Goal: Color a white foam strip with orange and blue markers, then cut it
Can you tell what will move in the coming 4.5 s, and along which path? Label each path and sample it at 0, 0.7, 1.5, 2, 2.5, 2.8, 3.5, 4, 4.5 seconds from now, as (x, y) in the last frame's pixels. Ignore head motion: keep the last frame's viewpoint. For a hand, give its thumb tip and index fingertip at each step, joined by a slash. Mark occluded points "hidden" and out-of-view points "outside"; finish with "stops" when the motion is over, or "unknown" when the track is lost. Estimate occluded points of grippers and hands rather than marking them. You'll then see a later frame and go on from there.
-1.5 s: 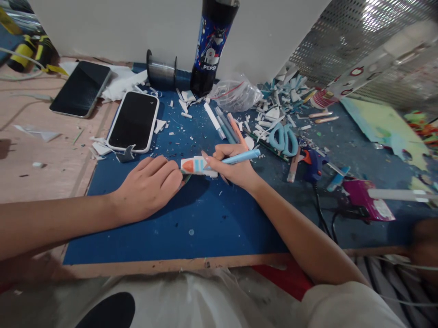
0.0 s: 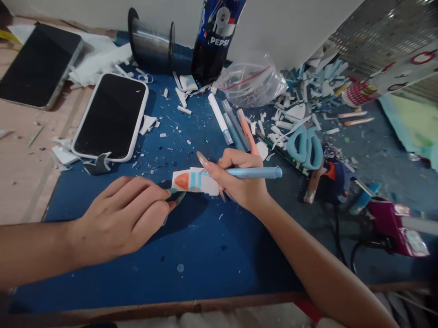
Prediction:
right hand: (208, 163)/(229, 181) (210, 165)/(238, 181) (209, 168)/(238, 182) (210, 163)/(234, 181) (210, 166)/(239, 181) (210, 163)/(238, 180) (209, 164)/(235, 181) (208, 165)/(235, 181) (209, 170)/(240, 183)

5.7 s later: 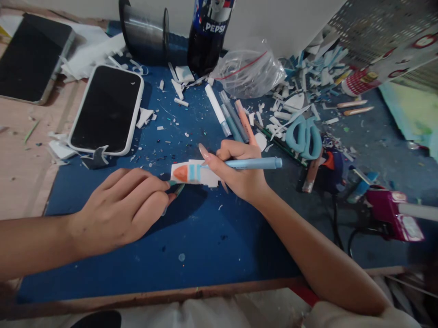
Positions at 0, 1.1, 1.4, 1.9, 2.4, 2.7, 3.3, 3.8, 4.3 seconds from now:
light blue marker: (246, 164) (256, 165) (251, 166) (246, 165) (247, 165) (246, 164) (249, 165) (247, 167) (247, 169)
right hand: (208, 156)/(235, 170) (217, 157)/(240, 173) (212, 157)/(234, 175) (209, 156)/(235, 171) (210, 156)/(235, 172) (209, 156)/(236, 171) (209, 158)/(240, 172) (206, 164)/(238, 175) (207, 163)/(238, 176)

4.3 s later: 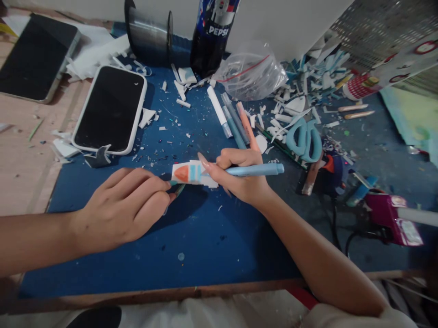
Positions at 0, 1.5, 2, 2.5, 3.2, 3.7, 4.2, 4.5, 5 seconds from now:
light blue marker: (248, 170) (247, 166) (247, 168) (246, 170) (246, 166) (246, 167) (245, 170) (253, 158) (251, 164)
left hand: (171, 196)/(154, 207) (171, 197)/(155, 208) (171, 196)/(155, 208) (170, 196)/(154, 208) (171, 195)/(156, 208) (171, 196)/(156, 208) (170, 196)/(157, 207) (172, 196)/(156, 209) (173, 209)/(159, 224)
right hand: (208, 164)/(238, 177) (210, 156)/(237, 172) (207, 165)/(237, 177) (206, 166)/(234, 178) (208, 159)/(236, 172) (206, 163)/(237, 174) (205, 166)/(237, 178) (220, 145)/(245, 164) (224, 142)/(240, 167)

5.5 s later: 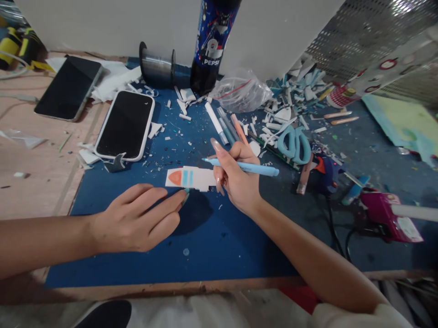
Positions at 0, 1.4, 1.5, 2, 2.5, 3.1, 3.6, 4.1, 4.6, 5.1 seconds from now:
light blue marker: (242, 167) (230, 178) (230, 179) (230, 178) (241, 170) (232, 174) (225, 176) (224, 177) (226, 177) (228, 174)
right hand: (219, 148)/(237, 168) (196, 174)/(221, 186) (196, 174)/(221, 186) (199, 171)/(220, 186) (210, 158)/(230, 178) (199, 167)/(220, 184) (195, 170)/(213, 186) (194, 174)/(215, 187) (198, 172)/(218, 186) (199, 168)/(216, 186)

